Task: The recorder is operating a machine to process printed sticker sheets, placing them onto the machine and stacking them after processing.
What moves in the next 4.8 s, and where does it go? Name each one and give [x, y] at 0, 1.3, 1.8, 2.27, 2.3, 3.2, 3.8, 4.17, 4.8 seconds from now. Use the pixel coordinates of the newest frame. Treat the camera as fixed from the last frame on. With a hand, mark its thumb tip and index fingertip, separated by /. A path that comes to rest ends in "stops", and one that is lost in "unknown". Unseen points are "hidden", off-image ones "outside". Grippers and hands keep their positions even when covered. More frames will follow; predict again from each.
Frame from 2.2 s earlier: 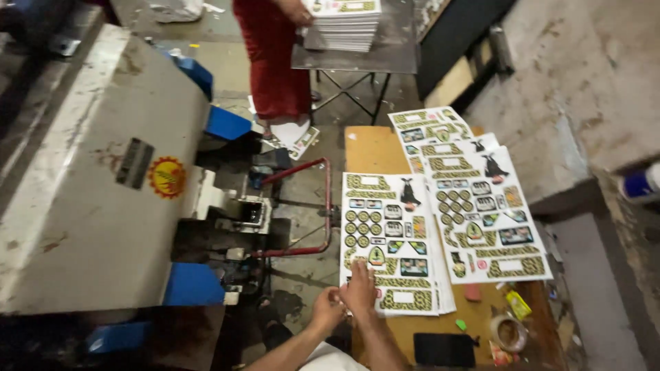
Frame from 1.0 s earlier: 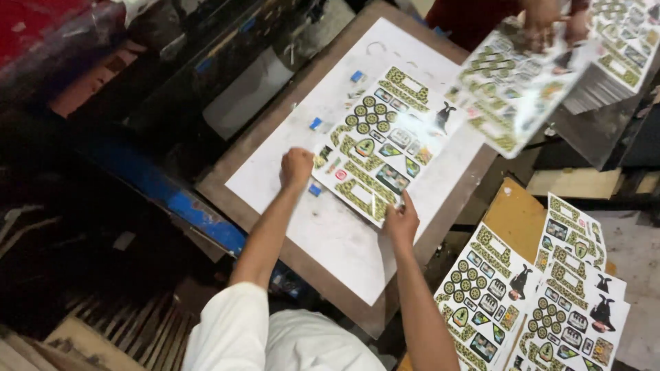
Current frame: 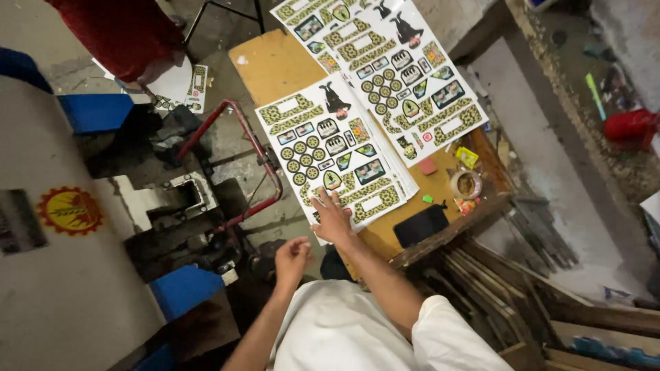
printed sticker sheet: [330, 155] outside hidden hidden hidden hidden hidden hidden hidden
printed sticker sheet: hidden [312, 174] [312, 174] [312, 174] [312, 174] [291, 182] [97, 213] [70, 238] hidden
left hand: [307, 244]/[308, 241] [67, 298]/[74, 297] [33, 332]/[40, 333] [221, 286]/[228, 280] [237, 279]/[244, 273] [273, 238]/[270, 225] [70, 307]/[81, 305] [46, 328]/[46, 331] [262, 294]/[262, 290]
right hand: [313, 229]/[312, 198] [161, 222]/[154, 201] [164, 243]/[146, 230] [284, 237]/[285, 202] [285, 237]/[285, 202] [342, 224]/[339, 208] [165, 239]/[154, 221] [138, 278]/[123, 261] [307, 248]/[309, 217]

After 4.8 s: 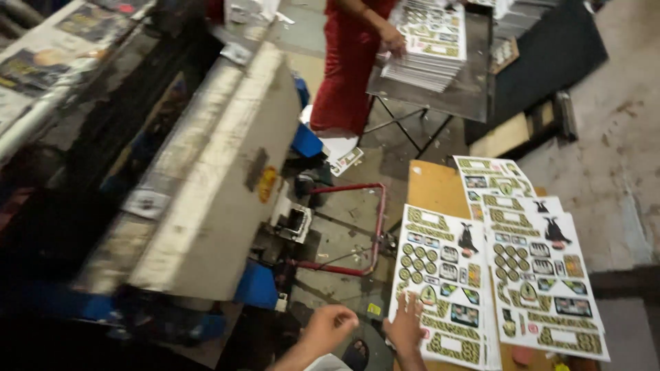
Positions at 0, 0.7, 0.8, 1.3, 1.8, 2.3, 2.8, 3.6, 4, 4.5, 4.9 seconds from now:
printed sticker sheet: [438, 283] [423, 266] [424, 269] [335, 177] [279, 177] [423, 37] stops
printed sticker sheet: hidden hidden hidden [431, 273] [431, 273] [431, 273] [431, 273] [389, 227] [252, 176] [202, 168] [202, 168]
left hand: [353, 318]/[353, 316] [416, 305]/[415, 303] [416, 300]/[415, 293] [271, 240]/[277, 245] [196, 218]/[192, 220] [275, 280]/[279, 282] [388, 347]/[384, 341] [357, 268]/[359, 266] [219, 220]/[219, 223] [185, 230]/[178, 225] [351, 318]/[354, 323]
right hand: [384, 318]/[404, 293] [459, 330]/[474, 321] [467, 334]/[480, 327] [370, 244]/[368, 229] [278, 229]/[283, 212] [379, 295]/[392, 274] [390, 318]/[396, 297] [418, 289]/[409, 288] [302, 226]/[302, 212] [325, 243]/[321, 228] [383, 319]/[407, 297]

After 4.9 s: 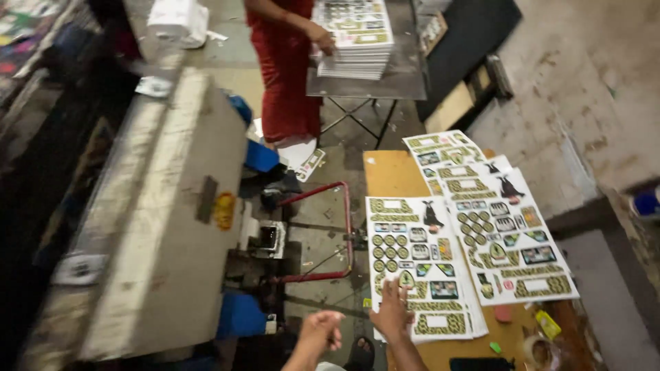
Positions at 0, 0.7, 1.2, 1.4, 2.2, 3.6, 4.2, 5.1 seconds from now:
printed sticker sheet: [416, 266] [416, 257] [348, 230] [259, 197] [353, 44] stops
printed sticker sheet: hidden hidden [420, 254] [420, 254] [420, 254] [365, 214] [237, 194] hidden
left hand: [336, 316]/[340, 320] [394, 312]/[395, 311] [319, 283]/[325, 285] [216, 270]/[224, 269] [178, 288]/[187, 291] [334, 279]/[337, 276] [175, 246]/[174, 249] [367, 331]/[367, 327]
right hand: [371, 307]/[390, 280] [396, 298]/[411, 276] [389, 285]/[386, 270] [319, 246]/[313, 229] [349, 268]/[352, 249] [399, 275]/[390, 268] [256, 246]/[262, 225] [379, 313]/[390, 282]

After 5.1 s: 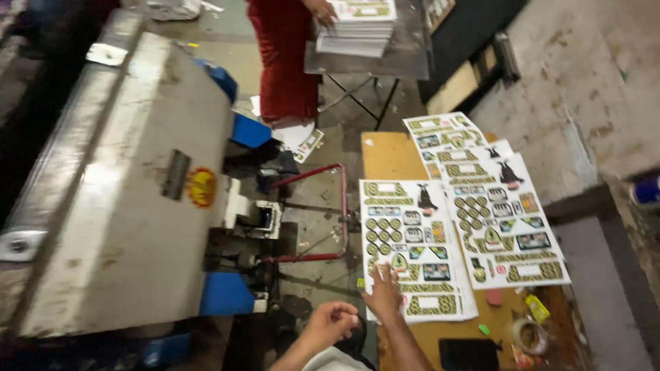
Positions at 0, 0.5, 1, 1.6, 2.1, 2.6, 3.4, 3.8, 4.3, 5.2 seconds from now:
printed sticker sheet: [410, 249] [407, 243] [345, 209] [230, 177] outside stops
printed sticker sheet: hidden hidden [409, 241] [409, 241] [409, 241] [409, 241] [365, 219] [252, 166] outside outside
left hand: [352, 315]/[353, 311] [396, 285]/[398, 284] [322, 260]/[325, 255] [161, 224]/[165, 226] [161, 277]/[170, 272] [367, 331]/[368, 326] [343, 261]/[344, 260] [193, 229]/[199, 233] [131, 245]/[126, 251] [378, 308]/[377, 314]
right hand: [366, 297]/[379, 267] [412, 282]/[425, 266] [387, 254]/[376, 247] [246, 223]/[253, 203] [341, 265]/[346, 242] [371, 299]/[385, 274] [399, 263]/[390, 257] [283, 212]/[283, 197] [254, 223]/[247, 207] [375, 295]/[381, 269]

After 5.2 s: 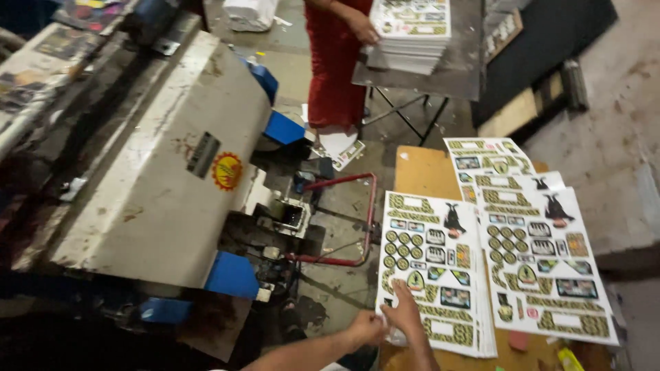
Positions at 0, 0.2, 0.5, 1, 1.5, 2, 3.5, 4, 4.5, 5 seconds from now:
printed sticker sheet: [428, 268] [428, 262] [400, 240] [215, 167] [222, 17] stops
printed sticker sheet: hidden hidden [432, 257] [432, 257] [432, 257] [432, 257] [281, 166] [388, 28] stops
printed sticker sheet: hidden hidden hidden hidden hidden hidden [404, 253] [404, 253] [404, 253] [422, 256]
left hand: [388, 321]/[386, 328] [403, 305]/[406, 307] [379, 274]/[383, 261] [212, 223]/[219, 226] [167, 226]/[160, 229] [288, 276]/[291, 286] [204, 216]/[211, 221] [176, 231]/[172, 233] [311, 294]/[314, 290] [379, 310]/[380, 306]
right hand: [385, 308]/[395, 282] [435, 312]/[454, 296] [431, 319]/[436, 310] [298, 218]/[299, 201] [248, 221]/[247, 207] [359, 302]/[384, 277] [295, 215]/[295, 199] [265, 222]/[263, 205] [350, 296]/[373, 267] [374, 295]/[391, 275]

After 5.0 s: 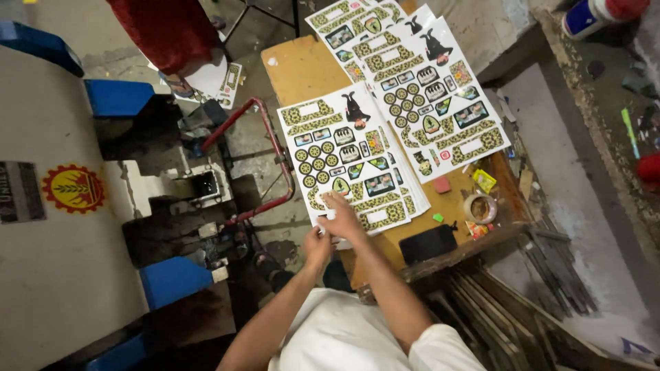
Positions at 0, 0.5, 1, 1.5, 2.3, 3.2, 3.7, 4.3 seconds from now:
printed sticker sheet: [345, 165] [281, 163] outside outside outside outside outside hidden
printed sticker sheet: hidden [350, 164] [350, 164] [350, 164] [350, 164] [229, 154] [61, 219] outside
left hand: [332, 230]/[331, 225] [285, 217]/[280, 203] [68, 263]/[83, 263] [37, 289]/[32, 294] [316, 261]/[294, 248] [198, 256]/[216, 251] [63, 275]/[66, 278] [105, 319]/[114, 310]
right hand: [320, 221]/[327, 195] [354, 197]/[346, 182] [168, 210]/[161, 191] [162, 230]/[148, 216] [303, 243]/[312, 207] [306, 201]/[295, 198] [154, 238]/[154, 212] [310, 216]/[317, 191]

